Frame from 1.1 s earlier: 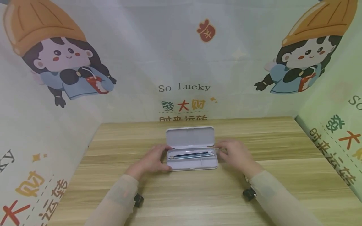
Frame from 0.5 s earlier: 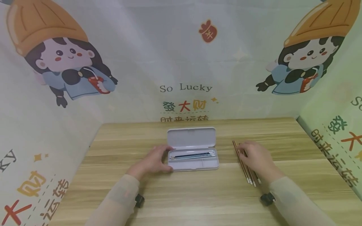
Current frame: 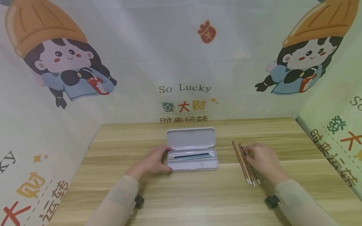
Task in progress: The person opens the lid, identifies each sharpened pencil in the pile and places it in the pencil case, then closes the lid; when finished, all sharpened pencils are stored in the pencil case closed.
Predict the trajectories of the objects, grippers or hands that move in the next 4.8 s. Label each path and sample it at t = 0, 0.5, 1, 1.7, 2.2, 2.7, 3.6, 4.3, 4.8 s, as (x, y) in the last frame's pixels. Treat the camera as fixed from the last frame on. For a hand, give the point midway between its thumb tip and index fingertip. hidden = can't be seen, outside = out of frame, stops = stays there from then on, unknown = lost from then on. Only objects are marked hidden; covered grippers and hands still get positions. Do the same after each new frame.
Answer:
dark sharpened pencil: (251, 163) (250, 164) (253, 163) (244, 154) (225, 155) (206, 154) (189, 156) stops
right hand: (237, 150) (240, 153) (239, 154) (232, 150) (214, 151) (198, 151) (185, 153) (196, 138) (203, 129)

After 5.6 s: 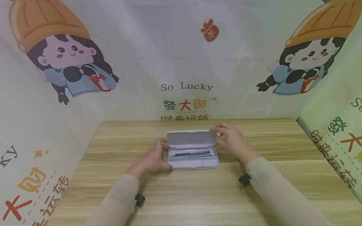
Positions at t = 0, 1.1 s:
white pencil case lid: (192, 139) (193, 156)
right hand: (206, 132) (206, 156)

